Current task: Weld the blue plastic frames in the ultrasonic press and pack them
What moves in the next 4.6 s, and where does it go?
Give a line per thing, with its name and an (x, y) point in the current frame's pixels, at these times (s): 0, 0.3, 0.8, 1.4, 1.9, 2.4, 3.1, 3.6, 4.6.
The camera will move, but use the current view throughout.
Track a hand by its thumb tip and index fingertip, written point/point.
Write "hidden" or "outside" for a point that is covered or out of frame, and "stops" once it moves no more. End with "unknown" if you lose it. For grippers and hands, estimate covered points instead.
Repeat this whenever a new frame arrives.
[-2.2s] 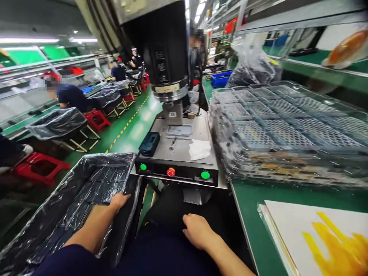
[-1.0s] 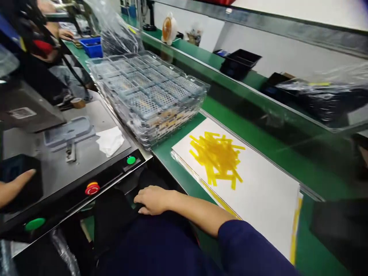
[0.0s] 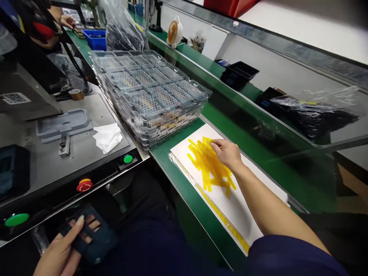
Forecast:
blue plastic frame: (91, 234) (127, 213) (126, 198) (119, 185) (118, 184) (119, 189) (108, 195) stops
yellow translucent strip: hidden (160, 165) (109, 194) (109, 202) (106, 198) (105, 201) (91, 211) (95, 207) (98, 205)
left hand: (91, 217)/(95, 210) (112, 201)/(117, 198) (88, 197)/(104, 191) (84, 197)/(96, 187) (105, 195)/(99, 186) (110, 195)/(104, 190) (93, 204)/(90, 197) (98, 206)/(93, 194) (100, 203)/(96, 194)
right hand: (210, 144)/(207, 145) (161, 156)/(164, 152) (118, 187)/(121, 180) (118, 195)/(123, 193) (116, 196)/(123, 193) (119, 202)/(117, 199) (114, 210)/(102, 211) (118, 208)/(108, 209) (118, 207)/(114, 204)

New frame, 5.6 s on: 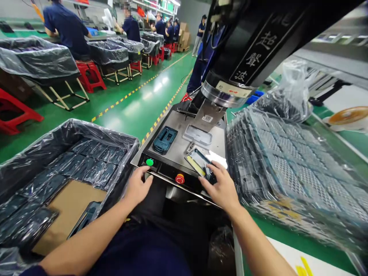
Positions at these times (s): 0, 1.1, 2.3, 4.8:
blue plastic frame: (200, 163) (197, 133) stops
yellow translucent strip: (195, 166) (196, 135) stops
left hand: (152, 176)/(150, 168) (128, 180)/(123, 167) (156, 178)/(152, 160) outside
right hand: (201, 177)/(205, 165) (198, 137)/(199, 135) (208, 194)/(203, 197) (206, 146)/(206, 145)

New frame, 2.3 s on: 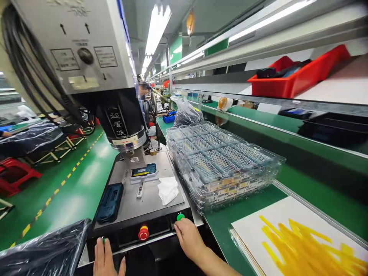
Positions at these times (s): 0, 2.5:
left hand: (122, 254)/(105, 236) outside
right hand: (177, 224)/(176, 231) (151, 180)/(151, 178)

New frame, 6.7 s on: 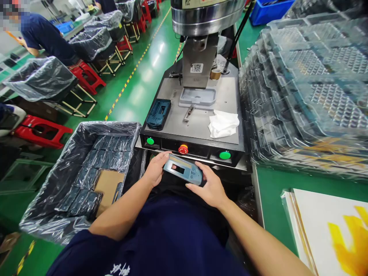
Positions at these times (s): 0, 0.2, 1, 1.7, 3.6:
blue plastic frame: (183, 169) (183, 174) (186, 178) (185, 177) (293, 24)
yellow translucent strip: (182, 163) (176, 174) (178, 180) (179, 181) (303, 17)
left hand: (170, 153)/(172, 154) (170, 153)/(175, 160) (172, 154)/(177, 165) (174, 158)/(177, 161) (114, 183)/(115, 187)
right hand: (189, 182)/(193, 163) (196, 171)/(189, 183) (198, 167)/(184, 182) (194, 199)/(194, 182) (300, 27)/(312, 25)

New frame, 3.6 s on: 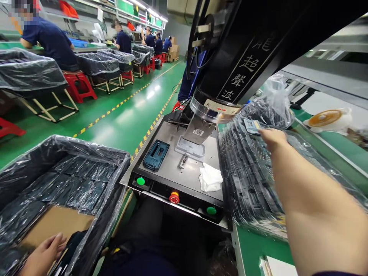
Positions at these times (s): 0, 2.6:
yellow translucent strip: (258, 126) (250, 127)
left hand: (66, 230)/(63, 236) (78, 253)/(75, 248)

